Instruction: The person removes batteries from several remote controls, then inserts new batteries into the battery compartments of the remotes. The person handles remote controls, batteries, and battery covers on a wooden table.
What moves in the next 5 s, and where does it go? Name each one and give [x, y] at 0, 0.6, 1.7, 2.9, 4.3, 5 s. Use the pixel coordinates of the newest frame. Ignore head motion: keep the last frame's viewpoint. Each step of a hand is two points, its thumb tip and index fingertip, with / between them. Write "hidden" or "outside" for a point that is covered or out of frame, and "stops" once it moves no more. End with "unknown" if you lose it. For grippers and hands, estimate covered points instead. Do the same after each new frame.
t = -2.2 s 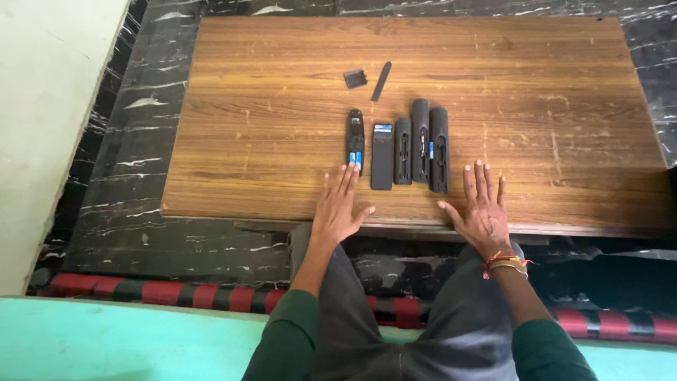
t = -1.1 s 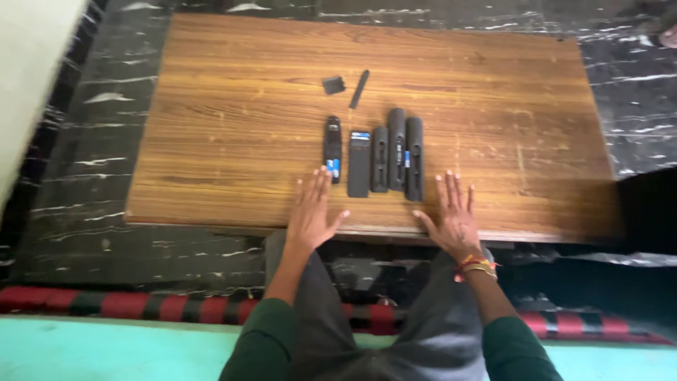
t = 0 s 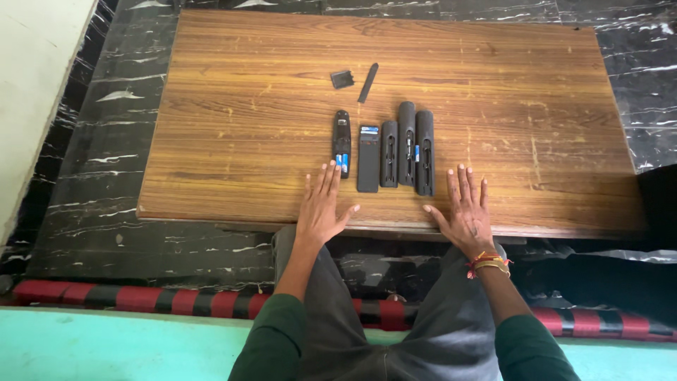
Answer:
short rounded remote: [389, 153] [389, 153] [389, 153] [389, 153] [407, 148] [409, 147]
long rounded remote: [406, 144] [406, 144] [406, 144] [406, 144] [444, 137] [448, 144]
long rounded remote: [425, 152] [425, 152] [425, 152] [425, 152] [462, 144] [472, 148]
dark blue battery: [417, 153] [417, 153] [417, 153] [417, 153] [455, 149] [473, 159]
left hand: [359, 206]/[335, 166] [353, 191]/[329, 159] [346, 198]/[331, 164] [343, 201]/[341, 168] [361, 202]/[351, 170] [365, 199]/[348, 171]
right hand: [426, 208]/[452, 169] [435, 192]/[439, 180] [340, 171]/[349, 152] [347, 175]/[350, 152] [412, 171]/[434, 153] [454, 177]/[467, 160]

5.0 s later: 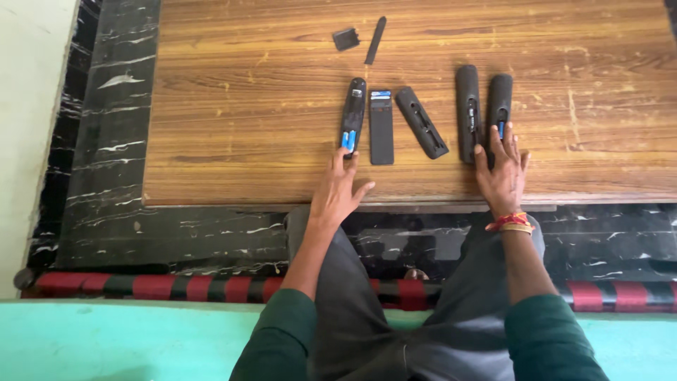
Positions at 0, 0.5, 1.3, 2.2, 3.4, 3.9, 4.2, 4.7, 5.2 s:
dark blue battery: [500, 129] [520, 151] hidden [436, 122] stops
light blue battery: [351, 141] [351, 141] [355, 138] [358, 138] [380, 199] [403, 186] [465, 143] [440, 105] [440, 105]
left hand: [374, 182]/[354, 151] [372, 186]/[353, 149] [372, 185]/[355, 145] [362, 156]/[336, 124] [380, 197]/[373, 187] [386, 198]/[386, 192] [395, 202]/[393, 200] [362, 174]/[355, 174] [344, 145]/[347, 128]
right hand: [477, 149]/[494, 128] [528, 147]/[536, 140] [518, 154]/[527, 150] [504, 157]/[505, 152] [409, 203]/[406, 191] [412, 195]/[406, 186] [461, 149]/[469, 142] [452, 160]/[452, 156] [442, 166]/[443, 162]

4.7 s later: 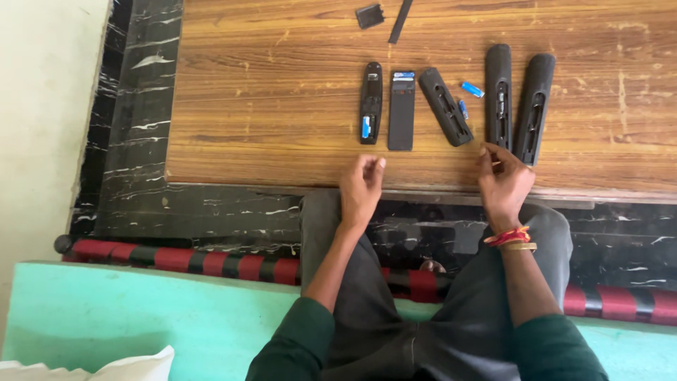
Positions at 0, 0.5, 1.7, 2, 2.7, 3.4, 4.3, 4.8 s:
light blue battery: [366, 127] [372, 126] [369, 125] [370, 126] [368, 127] [365, 129] [418, 190] [482, 150]
left hand: [385, 161]/[379, 161] [368, 130]/[373, 112] [371, 131]/[376, 108] [368, 133]/[374, 112] [368, 136]/[367, 119] [351, 149]/[368, 125] [411, 187]/[412, 180] [416, 189]/[413, 178]
right hand: [485, 150]/[485, 145] [473, 156]/[475, 151] [472, 156]/[472, 151] [472, 157]/[473, 152] [472, 159]/[473, 154] [473, 161]/[475, 156] [426, 197]/[425, 184] [483, 154]/[493, 151]

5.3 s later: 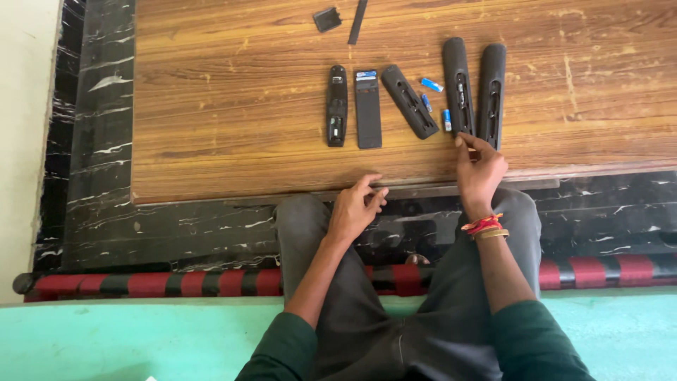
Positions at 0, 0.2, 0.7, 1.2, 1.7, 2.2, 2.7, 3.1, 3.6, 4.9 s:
flat rectangular remote: [368, 109] [368, 109] [369, 106] [370, 108] [368, 138] stops
short rounded remote: [409, 102] [409, 102] [408, 99] [408, 102] [396, 120] [391, 119] [389, 118] stops
left hand: [387, 191]/[381, 175] [390, 190]/[379, 167] [397, 169]/[383, 131] [397, 163]/[385, 135] [382, 198]/[380, 168] [370, 192]/[378, 167] [375, 182]/[376, 167] [375, 182]/[376, 163] [380, 176]/[353, 148] [374, 177]/[350, 151]
right hand: [460, 139]/[464, 135] [449, 139]/[451, 129] [413, 154]/[411, 131] [411, 157]/[406, 133] [400, 173]/[391, 150] [395, 176]/[389, 149] [394, 176]/[391, 146] [394, 174]/[389, 146] [436, 141]/[437, 131] [452, 103]/[468, 84]

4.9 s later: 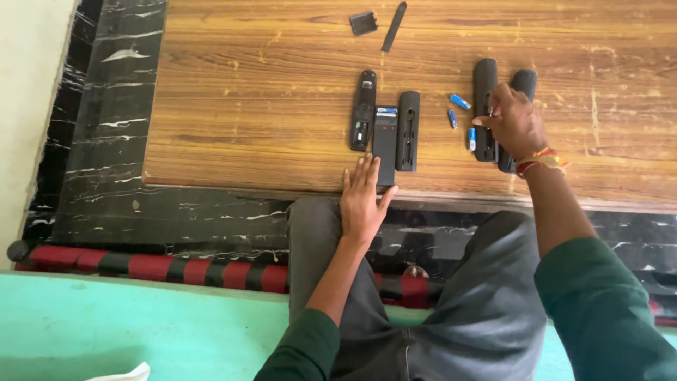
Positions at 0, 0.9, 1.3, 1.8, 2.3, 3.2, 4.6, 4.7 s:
black and silver battery: [491, 111] [423, 127] stops
left hand: [394, 185]/[374, 156] [395, 185]/[374, 156] [395, 189]/[379, 156] [400, 189]/[378, 156] [391, 141]/[394, 133] [397, 133]/[382, 112] [391, 125]/[406, 106] [394, 126]/[404, 97]
right hand: [478, 122]/[496, 105] [433, 201]/[439, 195] [420, 202]/[423, 177] [415, 214]/[412, 180] [402, 208]/[403, 180] [394, 215]/[396, 180] stops

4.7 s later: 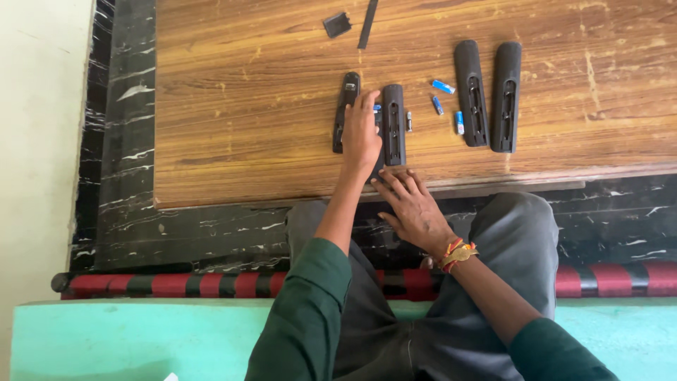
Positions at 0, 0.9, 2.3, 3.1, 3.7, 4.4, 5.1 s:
white and blue battery: hidden [379, 123] [431, 116] stops
blue battery: [376, 107] [376, 107] [369, 108] [370, 108] [376, 144] [385, 193] [442, 127]
left hand: [374, 126]/[378, 97] [376, 135]/[373, 129] [362, 112]/[358, 113] [379, 104]/[363, 106] [371, 116]/[366, 118] [379, 189]/[388, 188] [388, 197]/[390, 197]
right hand: [381, 215]/[375, 180] [386, 197]/[388, 168] [425, 163]/[423, 156] [375, 197]/[368, 173] [371, 199]/[368, 174] [390, 197]/[386, 182] [452, 163]/[450, 156]

